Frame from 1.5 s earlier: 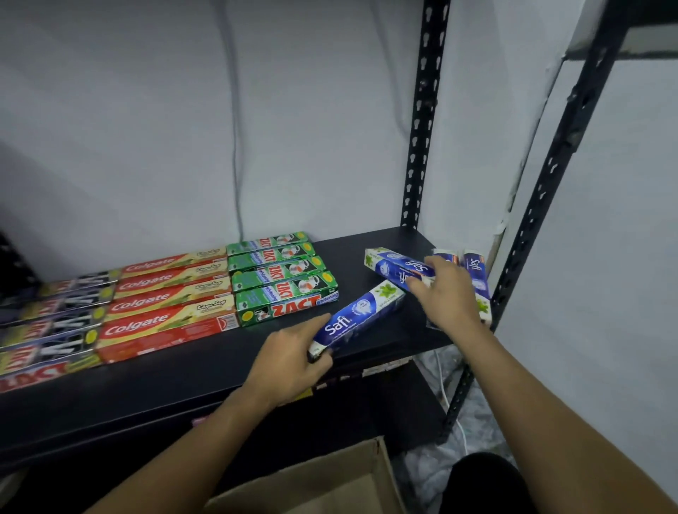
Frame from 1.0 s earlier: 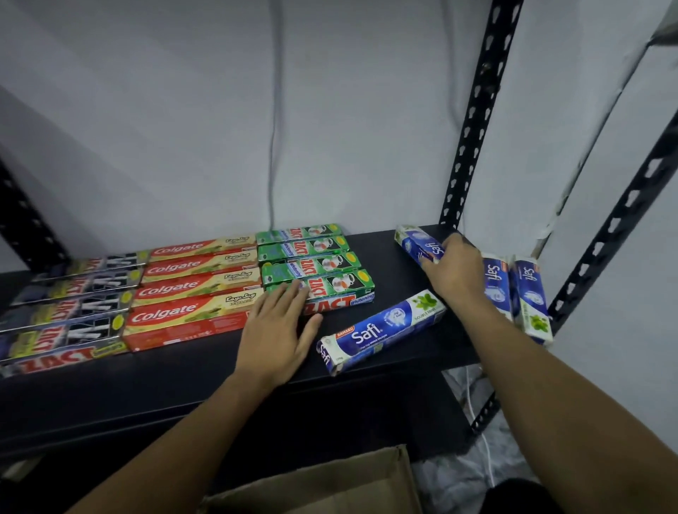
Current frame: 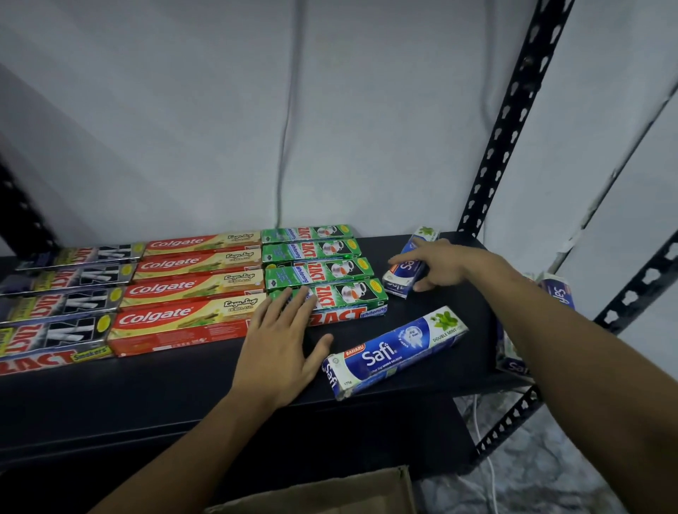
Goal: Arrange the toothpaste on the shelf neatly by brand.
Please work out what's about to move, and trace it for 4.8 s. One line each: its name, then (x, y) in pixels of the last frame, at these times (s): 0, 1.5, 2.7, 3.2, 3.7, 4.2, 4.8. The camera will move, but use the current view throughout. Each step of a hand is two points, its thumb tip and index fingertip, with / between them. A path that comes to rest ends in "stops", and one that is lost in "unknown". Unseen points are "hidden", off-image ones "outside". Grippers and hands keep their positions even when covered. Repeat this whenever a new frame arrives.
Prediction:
blue Safi toothpaste box: (410, 263) (397, 240) (396, 234) (403, 232) stops
right hand: (417, 288)/(391, 260) (402, 244)/(400, 224) (402, 242)/(400, 223) (351, 228)/(348, 219) (343, 228)/(341, 226) (380, 279)/(372, 260) (413, 367)/(400, 332)

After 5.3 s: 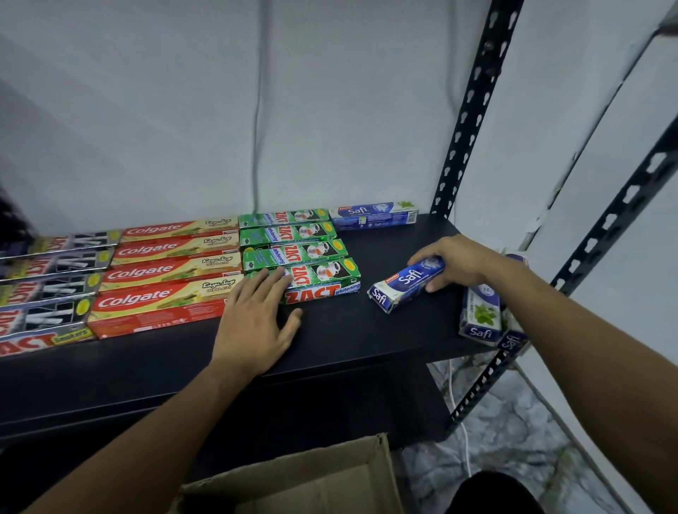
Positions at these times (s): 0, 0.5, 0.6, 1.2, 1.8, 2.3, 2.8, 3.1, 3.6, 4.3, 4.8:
blue Safi toothpaste box: (415, 279) (401, 252) (398, 248) (396, 240) (386, 232) stops
right hand: (429, 290)/(410, 263) (400, 262)/(394, 237) (396, 256)/(389, 234) (377, 252)/(391, 232) (368, 241)/(382, 222) (369, 238)/(384, 219) (370, 234)/(387, 219) (370, 233)/(388, 218) (369, 236)/(389, 219) (441, 314)/(455, 282) (508, 314)/(530, 302)

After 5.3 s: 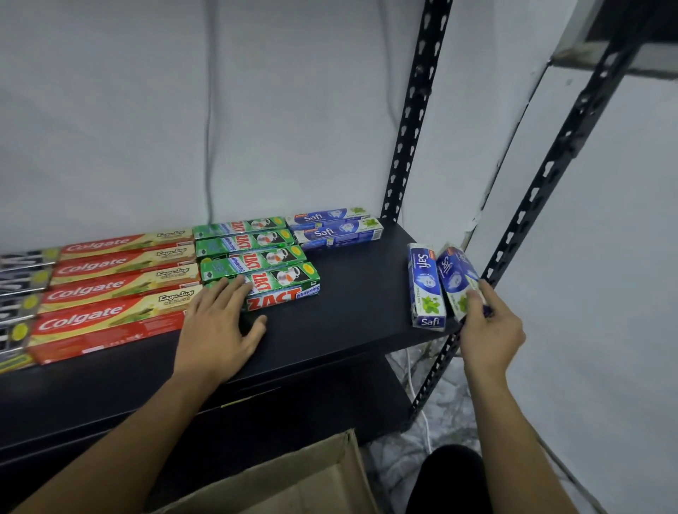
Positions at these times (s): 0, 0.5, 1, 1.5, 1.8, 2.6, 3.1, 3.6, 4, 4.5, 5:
blue Safi toothpaste box: (461, 282) (387, 271) (361, 292) (368, 297) (368, 297) (366, 286) (368, 266) (361, 255) (350, 250) stops
blue Safi toothpaste box: (426, 286) (426, 286) (426, 286) (432, 279) (437, 278) (453, 289) stops
right hand: (481, 291)/(486, 280) (427, 273)/(423, 267) (393, 299)/(393, 295) (433, 307)/(431, 298) (445, 310)/(442, 300) (383, 314)/(392, 300) (386, 269)/(395, 262) (352, 262)/(369, 244) (345, 257)/(361, 237) stops

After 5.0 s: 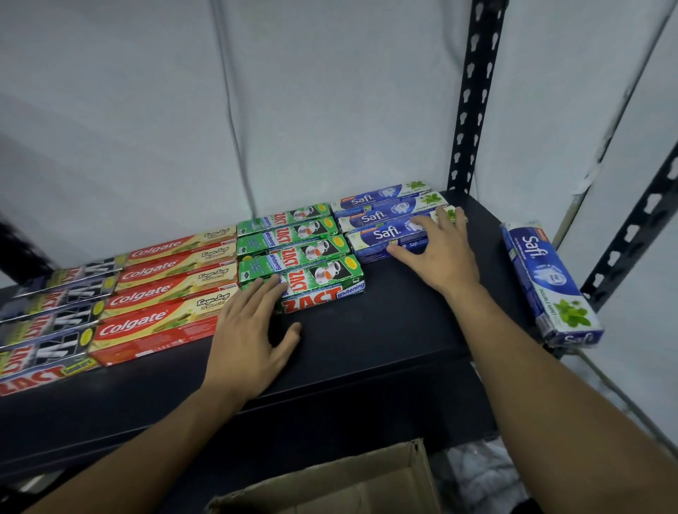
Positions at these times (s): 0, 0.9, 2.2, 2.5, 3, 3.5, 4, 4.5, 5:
blue Safi toothpaste box: (550, 283) (550, 283) (480, 308) (468, 300) (460, 284) (443, 269) (426, 258) (422, 254) (421, 254)
right hand: (391, 245)/(416, 219) (398, 255)/(418, 235) (505, 359)/(506, 311) (511, 341)/(493, 299) (444, 304)/(480, 263) (418, 286)/(447, 245) (403, 275)/(427, 234) (401, 270)/(428, 229) (403, 266)/(432, 230)

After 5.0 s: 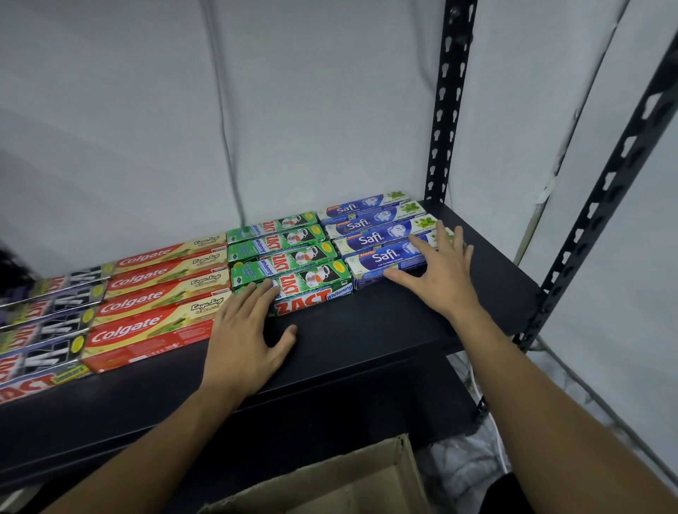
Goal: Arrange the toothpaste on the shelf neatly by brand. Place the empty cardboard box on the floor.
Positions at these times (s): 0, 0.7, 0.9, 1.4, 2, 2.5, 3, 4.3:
left hand: (293, 324)/(276, 286) (293, 324)/(276, 285) (294, 324)/(276, 286) (294, 323)/(276, 284) (289, 318)/(264, 281) (287, 317)/(263, 282) (274, 323)/(257, 285) (152, 343)/(151, 317)
right hand: (388, 268)/(412, 236) (385, 271)/(409, 235) (381, 273)/(403, 236) (382, 272)/(405, 238) (310, 299)/(324, 260) (318, 294)/(328, 262) (314, 299)/(326, 265) (249, 315)/(245, 289)

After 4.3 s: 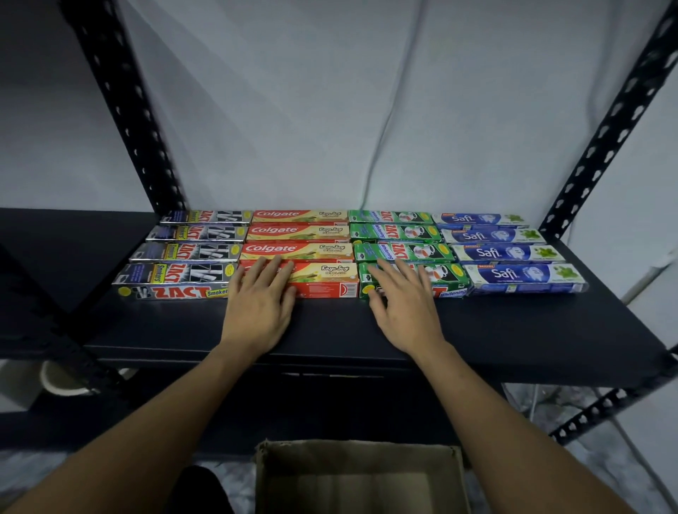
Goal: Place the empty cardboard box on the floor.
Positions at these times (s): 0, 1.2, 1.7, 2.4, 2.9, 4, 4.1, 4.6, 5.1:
open brown cardboard box: (360, 483) outside outside (373, 503) (503, 505) outside outside outside outside
left hand: (293, 287)/(288, 266) outside/(261, 482) outside/(248, 513) (275, 500)/(273, 472) (384, 463)/(384, 430) outside outside outside outside
right hand: (373, 289)/(371, 265) outside outside outside/(496, 509) outside unknown

